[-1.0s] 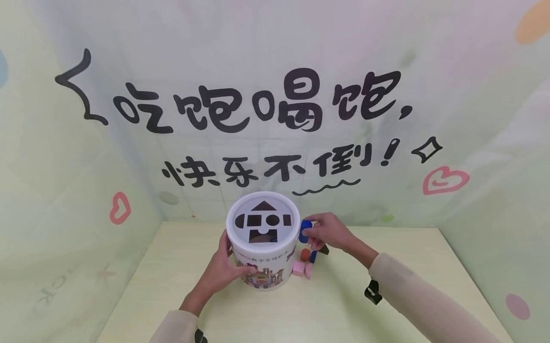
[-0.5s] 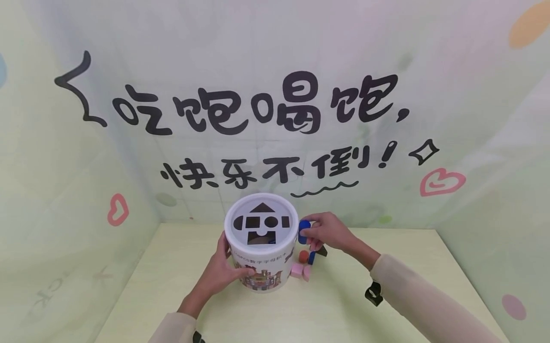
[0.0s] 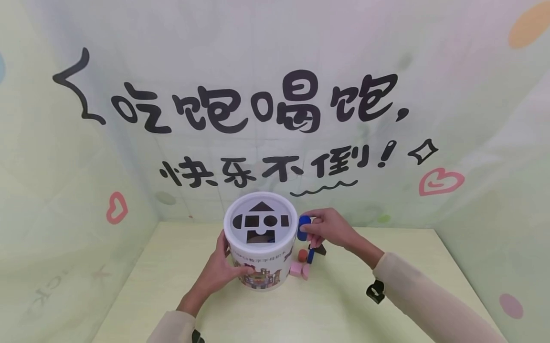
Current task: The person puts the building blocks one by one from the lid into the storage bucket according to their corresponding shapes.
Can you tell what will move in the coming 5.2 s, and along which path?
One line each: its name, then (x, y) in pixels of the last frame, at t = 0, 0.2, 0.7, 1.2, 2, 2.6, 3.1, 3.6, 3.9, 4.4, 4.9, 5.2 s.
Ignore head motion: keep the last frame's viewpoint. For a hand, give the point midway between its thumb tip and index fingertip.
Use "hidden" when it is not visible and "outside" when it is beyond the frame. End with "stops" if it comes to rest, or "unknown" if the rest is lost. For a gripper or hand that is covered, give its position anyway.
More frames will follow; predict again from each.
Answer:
blue cylinder block: (303, 228) (303, 225) (304, 216) (298, 213) (278, 211) (271, 213) hidden hidden hidden hidden hidden hidden
right hand: (292, 225) (291, 222) (293, 213) (287, 210) (267, 209) (259, 210) (270, 208) (285, 204) (292, 207) (291, 223) (293, 238) (295, 244)

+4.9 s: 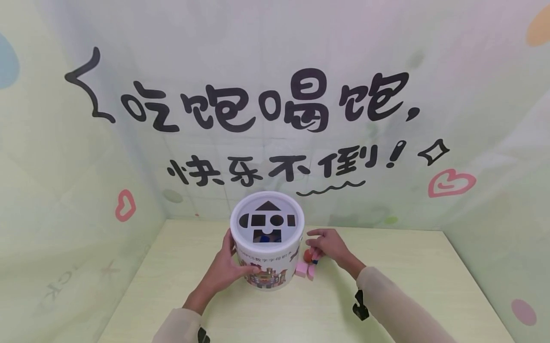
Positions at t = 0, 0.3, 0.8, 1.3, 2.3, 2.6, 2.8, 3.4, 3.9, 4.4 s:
orange cylinder block: (308, 256) (308, 256) (308, 255) (308, 255) (308, 242) (309, 233) (309, 227) (309, 219) (309, 212) (301, 207)
right hand: (299, 239) (301, 244) (299, 251) (298, 254) (299, 242) (299, 233) (300, 229) (297, 222) (299, 214) (292, 207)

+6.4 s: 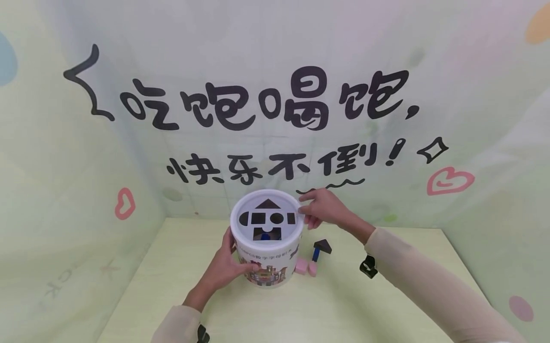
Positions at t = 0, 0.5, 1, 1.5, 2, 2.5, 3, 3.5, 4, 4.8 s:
dark brown triangular block: (323, 246) (323, 246) (323, 246) (323, 246) (323, 246) (322, 244) (322, 244) (322, 237) (321, 225) (312, 206)
right hand: (291, 206) (305, 206) (315, 213) (319, 226) (318, 238) (317, 247) (319, 247) (318, 240) (317, 228) (309, 208)

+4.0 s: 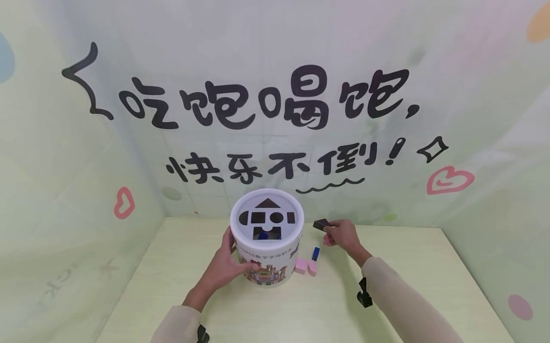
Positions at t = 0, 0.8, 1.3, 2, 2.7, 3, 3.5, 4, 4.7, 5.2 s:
dark brown triangular block: (321, 225) (311, 205) (307, 197) (288, 194) (273, 201) (269, 201) hidden hidden hidden hidden
right hand: (317, 227) (308, 208) (303, 200) (285, 197) (270, 204) (266, 204) (266, 203) (290, 197) (307, 210) (311, 226)

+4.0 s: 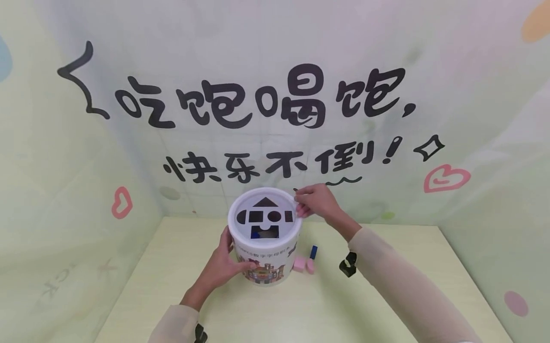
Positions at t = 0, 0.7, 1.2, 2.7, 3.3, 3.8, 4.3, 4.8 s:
blue rectangular block: (314, 252) (314, 252) (314, 252) (313, 251) (318, 237) (313, 216) (306, 206) (305, 197)
right hand: (287, 196) (305, 209) (309, 225) (304, 250) (308, 236) (303, 216) (297, 204) (295, 196)

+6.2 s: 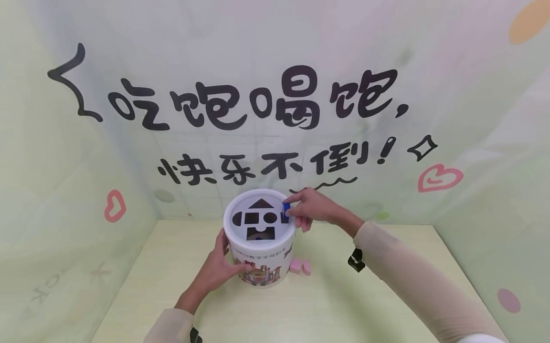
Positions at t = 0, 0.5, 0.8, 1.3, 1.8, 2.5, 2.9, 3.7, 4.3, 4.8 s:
pink semicircular block: (306, 268) (306, 268) (306, 268) (306, 268) (306, 268) (306, 268) (306, 268) (308, 263) (309, 243) (310, 229)
right hand: (277, 210) (278, 213) (282, 211) (291, 214) (290, 232) (296, 253) (296, 263) (298, 262) (300, 243) (300, 230)

